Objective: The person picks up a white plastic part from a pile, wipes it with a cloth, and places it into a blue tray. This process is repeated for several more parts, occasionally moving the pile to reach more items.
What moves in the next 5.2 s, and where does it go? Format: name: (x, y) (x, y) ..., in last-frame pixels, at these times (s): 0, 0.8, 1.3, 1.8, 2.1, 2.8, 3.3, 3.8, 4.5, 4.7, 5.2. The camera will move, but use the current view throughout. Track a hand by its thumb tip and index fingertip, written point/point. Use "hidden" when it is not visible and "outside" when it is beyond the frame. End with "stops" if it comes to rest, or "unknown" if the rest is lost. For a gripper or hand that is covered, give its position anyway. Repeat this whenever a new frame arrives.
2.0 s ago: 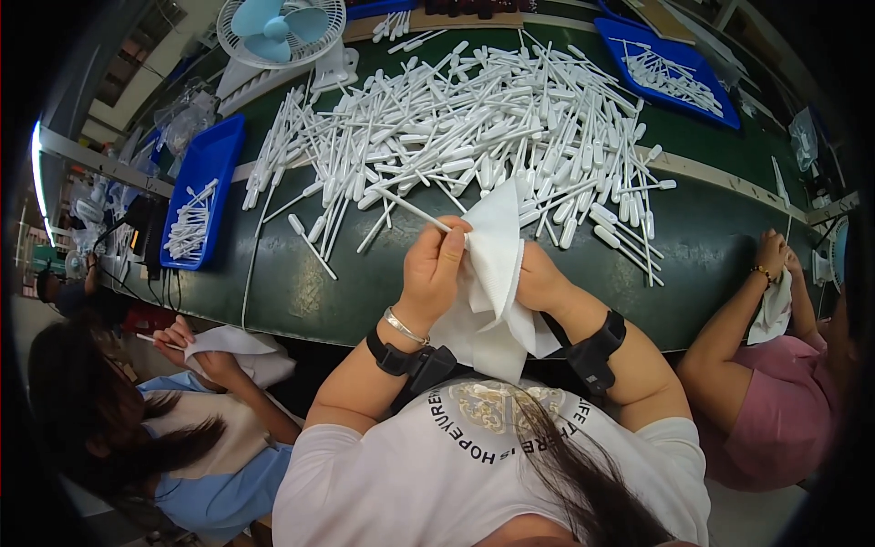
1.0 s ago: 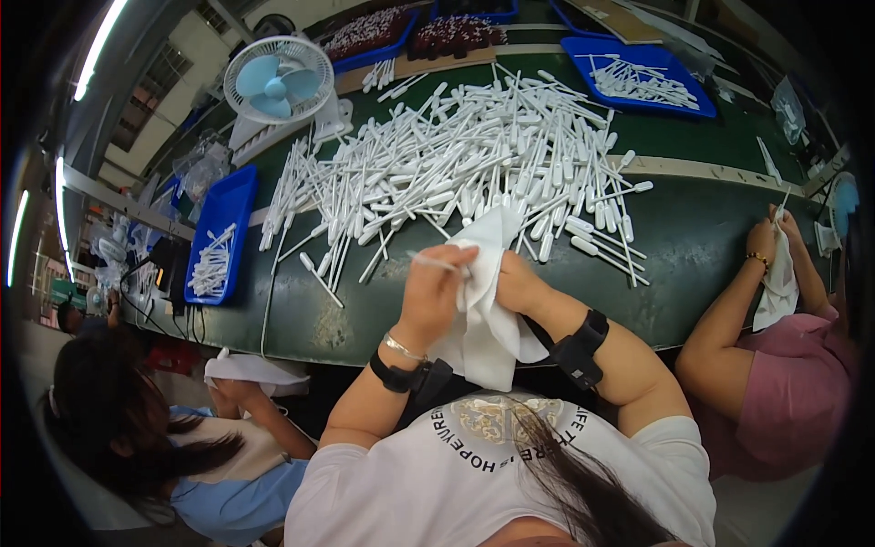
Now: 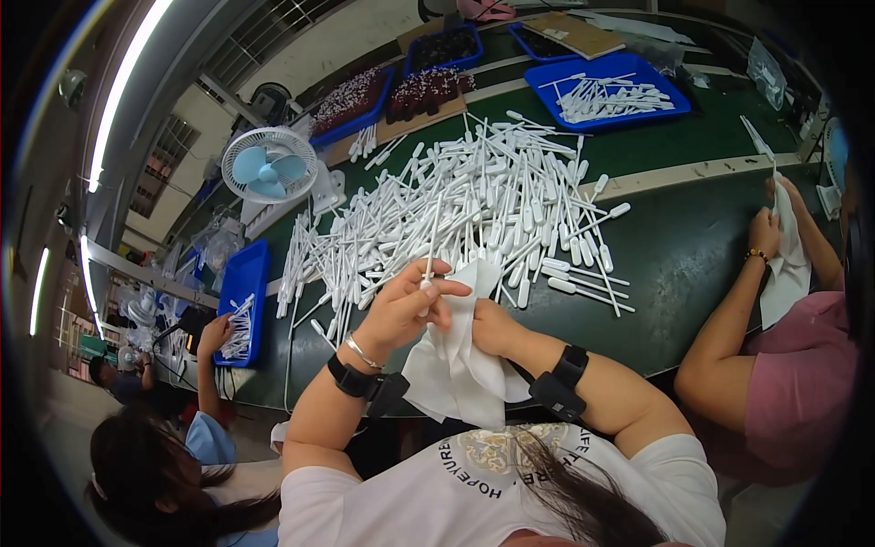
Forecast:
white wiping cloth: (458, 349) (458, 350) (460, 332) (451, 334) (448, 355) (453, 390) (470, 323) (471, 332) (462, 328) (464, 331) (431, 342)
white plastic stick part: (431, 253) (438, 241) (549, 110) hidden hidden hidden hidden hidden hidden hidden hidden
white plastic stick part: hidden hidden hidden hidden hidden hidden (366, 279) (435, 312) (400, 316) (411, 316) (365, 308)
left hand: (433, 286)/(445, 270) (442, 262)/(457, 242) (544, 134)/(544, 138) (555, 114)/(553, 107) (493, 238)/(495, 237) (485, 290)/(477, 282) (375, 285)/(377, 269) (437, 338)/(452, 336) (414, 335)/(426, 328) (422, 337)/(433, 329) (369, 325)/(382, 319)
right hand: (454, 321)/(439, 315) (459, 321)/(443, 317) (451, 324)/(439, 318) (452, 329)/(444, 324) (447, 347)/(435, 344) (451, 380)/(438, 383) (488, 263)/(465, 259) (476, 289)/(454, 292) (485, 281)/(462, 271) (486, 283)/(460, 275) (464, 303)/(439, 293)

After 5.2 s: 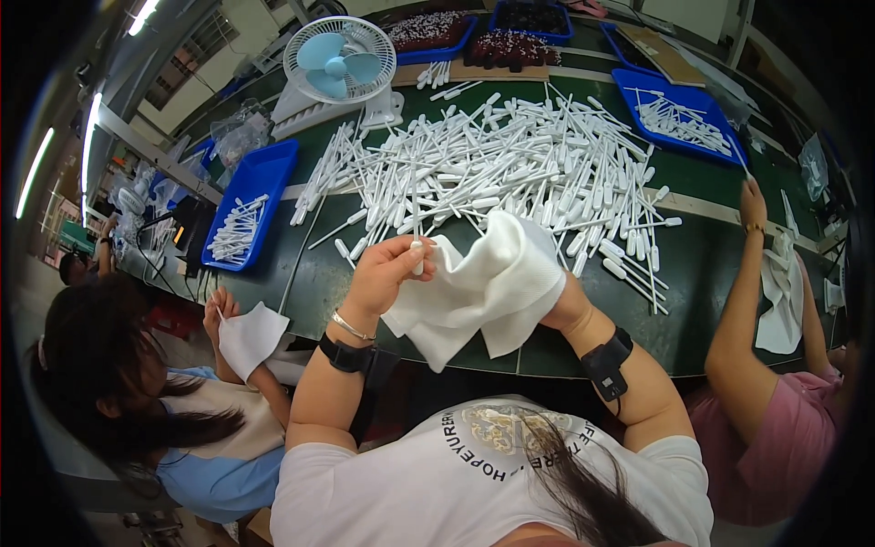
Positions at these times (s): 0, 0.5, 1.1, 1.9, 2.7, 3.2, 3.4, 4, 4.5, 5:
white wiping cloth: (481, 287) (491, 273) (496, 275) (507, 284) (496, 289) (504, 283) (504, 286) (508, 294) stops
white plastic stick part: (416, 232) (485, 277) (493, 278) (495, 306) (474, 296) (488, 302) (475, 290) (490, 262) (489, 236) (459, 232)
left hand: (417, 252)/(430, 250) (482, 302)/(495, 297) (504, 286)/(503, 289) (480, 303)/(493, 326) (445, 310)/(463, 332) (468, 314)/(478, 322) (457, 311)/(455, 301) (466, 287)/(472, 283) (483, 240)/(486, 237) (418, 206)/(429, 211)
right hand: (532, 255)/(501, 239) (510, 278)/(507, 237) (506, 280)/(502, 257) (529, 262)/(522, 240) (536, 252)/(529, 226) (533, 257)/(535, 226) (536, 255)/(538, 227) (522, 258)/(511, 242) (493, 264)/(497, 236) (496, 265)/(501, 248)

